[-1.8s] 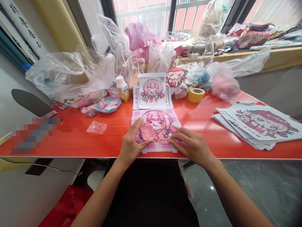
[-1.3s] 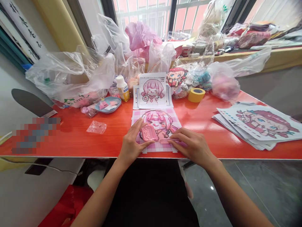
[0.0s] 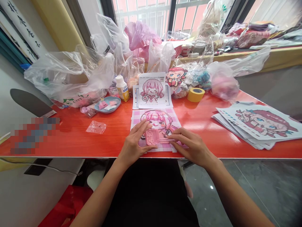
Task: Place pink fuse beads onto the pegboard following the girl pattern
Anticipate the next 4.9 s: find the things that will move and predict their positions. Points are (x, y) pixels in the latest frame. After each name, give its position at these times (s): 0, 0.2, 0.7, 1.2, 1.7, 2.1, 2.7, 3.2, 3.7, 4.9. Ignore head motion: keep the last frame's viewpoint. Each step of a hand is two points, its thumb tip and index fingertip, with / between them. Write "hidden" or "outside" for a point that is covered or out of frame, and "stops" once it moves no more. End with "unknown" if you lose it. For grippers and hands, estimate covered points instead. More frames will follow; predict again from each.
small pink bead tray: (151, 137) (152, 137) (151, 138) (152, 138) (152, 138) (150, 134) (149, 134) (150, 135) (151, 137) (147, 132)
left hand: (157, 147)/(152, 122) (157, 147)/(152, 122) (156, 147)/(153, 122) (157, 147)/(153, 123) (156, 147)/(152, 123) (154, 143)/(149, 121) (154, 143)/(148, 119) (155, 144)/(148, 119) (156, 146)/(152, 122) (152, 140)/(144, 117)

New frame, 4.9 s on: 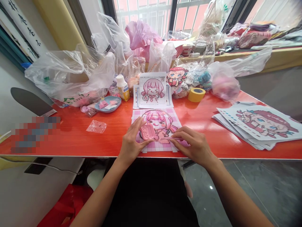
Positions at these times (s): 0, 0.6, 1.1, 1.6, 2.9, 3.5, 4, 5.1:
small pink bead tray: (148, 132) (148, 132) (149, 132) (149, 133) (152, 138) (148, 132) (149, 133) (152, 137)
left hand: (153, 140)/(144, 116) (153, 140)/(145, 117) (154, 141)/(146, 117) (153, 141)/(146, 117) (157, 148)/(154, 123) (153, 140)/(146, 118) (154, 141)/(146, 117) (156, 146)/(152, 122)

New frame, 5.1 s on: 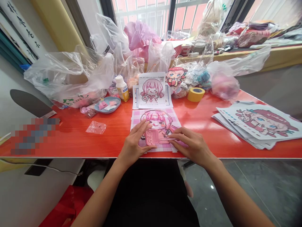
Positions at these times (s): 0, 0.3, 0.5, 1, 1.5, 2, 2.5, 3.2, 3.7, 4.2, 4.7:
left hand: (156, 147)/(152, 122) (156, 147)/(152, 122) (156, 147)/(152, 122) (156, 148)/(153, 123) (157, 148)/(153, 123) (156, 147)/(153, 123) (156, 148)/(152, 122) (154, 142)/(146, 118) stops

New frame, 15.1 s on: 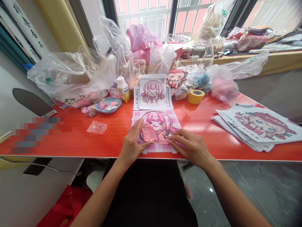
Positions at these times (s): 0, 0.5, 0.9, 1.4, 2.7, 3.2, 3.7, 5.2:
small pink bead tray: (149, 134) (152, 138) (153, 138) (153, 138) (152, 139) (153, 139) (153, 139) hidden
left hand: (153, 141)/(146, 119) (155, 146)/(150, 121) (157, 148)/(152, 122) stops

